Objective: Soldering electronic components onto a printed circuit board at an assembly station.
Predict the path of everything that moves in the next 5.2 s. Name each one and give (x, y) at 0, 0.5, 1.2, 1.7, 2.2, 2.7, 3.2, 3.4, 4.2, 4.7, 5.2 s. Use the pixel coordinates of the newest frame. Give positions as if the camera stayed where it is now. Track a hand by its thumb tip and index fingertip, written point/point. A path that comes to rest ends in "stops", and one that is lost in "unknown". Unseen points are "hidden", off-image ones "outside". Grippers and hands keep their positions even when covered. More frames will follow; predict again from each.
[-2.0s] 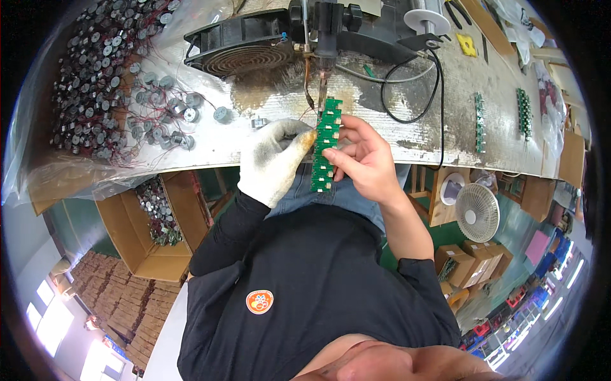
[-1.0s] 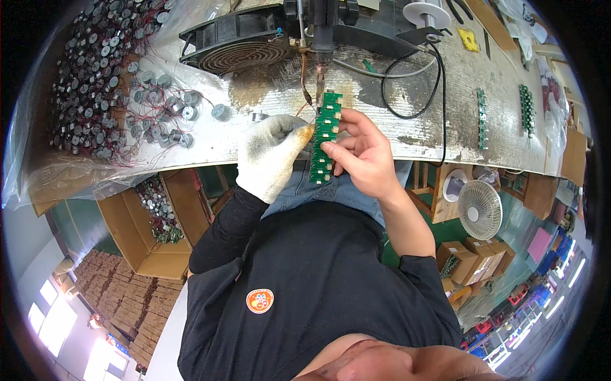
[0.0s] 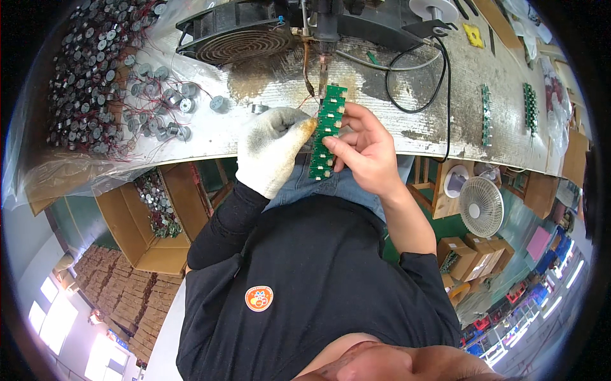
green circuit board strip: (327, 132) (327, 136) (327, 135) (327, 134) (326, 136) (332, 132) (335, 117) (337, 118) (329, 124) (332, 120) (331, 116)
round metal component with wires: (219, 104) (219, 104) (219, 104) (219, 104) (219, 104) (219, 104) (232, 108) (238, 110) (259, 118) hidden hidden
left hand: (308, 124)/(309, 123) (306, 117)/(302, 119) (308, 117)/(297, 119) (308, 115)/(299, 120) (305, 119)/(300, 120) (301, 134)/(282, 103) (237, 111)/(228, 109) (222, 113)/(213, 112) (307, 125)/(310, 121) (309, 117)/(313, 118) (308, 113)/(311, 113)
right hand: (330, 142)/(336, 107) (330, 147)/(335, 111) (329, 146)/(335, 112) (328, 146)/(334, 109) (328, 148)/(335, 113) (335, 141)/(343, 107) (338, 123)/(347, 93) (339, 123)/(347, 93) (331, 144)/(340, 98) (332, 138)/(342, 94) (330, 136)/(343, 89)

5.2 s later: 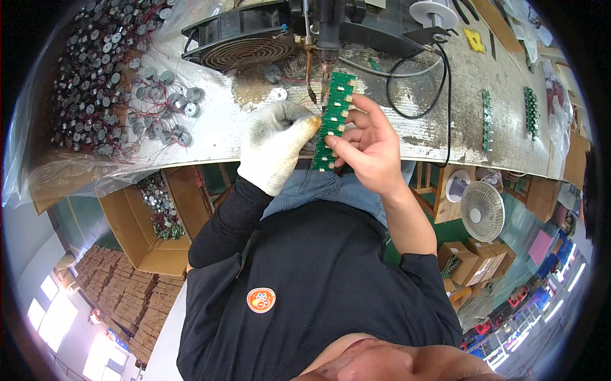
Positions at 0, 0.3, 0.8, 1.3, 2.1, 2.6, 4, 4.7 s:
left hand: (310, 119)/(313, 119) (309, 121)/(311, 122) (310, 120)/(312, 122) (310, 119)/(312, 123) (312, 117)/(310, 119) (301, 128)/(292, 118) (221, 117)/(208, 104) (309, 128)/(307, 126)

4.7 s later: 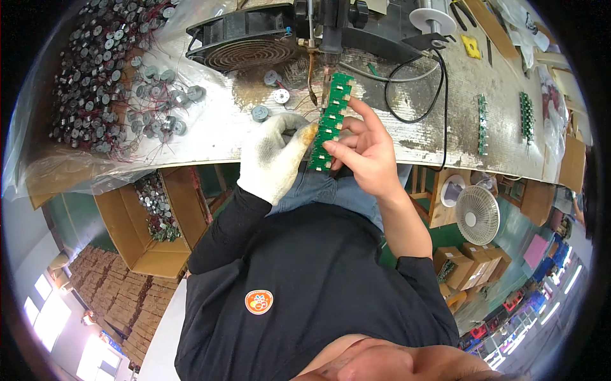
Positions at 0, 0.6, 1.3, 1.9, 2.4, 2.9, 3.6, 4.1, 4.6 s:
green circuit board strip: (331, 122) (333, 114) (334, 115) (333, 119) (333, 118) (333, 117) (341, 114) (346, 112) (355, 104)
left hand: (308, 130)/(305, 129) (310, 127)/(308, 129) (311, 127)/(307, 130) (306, 117)/(305, 123) (306, 115)/(307, 121) (305, 117)/(305, 123) (306, 117)/(305, 123) (280, 126)/(274, 115) (278, 116)/(273, 109)

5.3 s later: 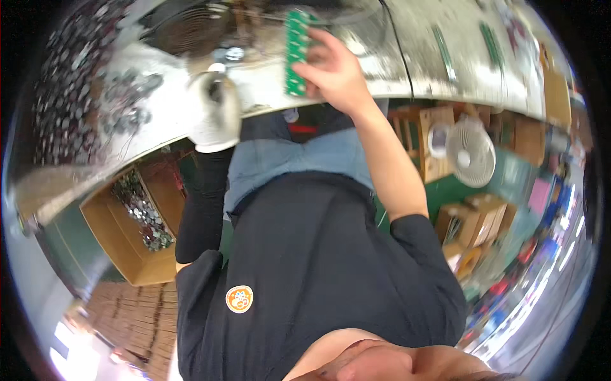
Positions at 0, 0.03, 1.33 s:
left hand: (228, 79)/(219, 73) (224, 79)/(214, 74) (209, 80)/(193, 77)

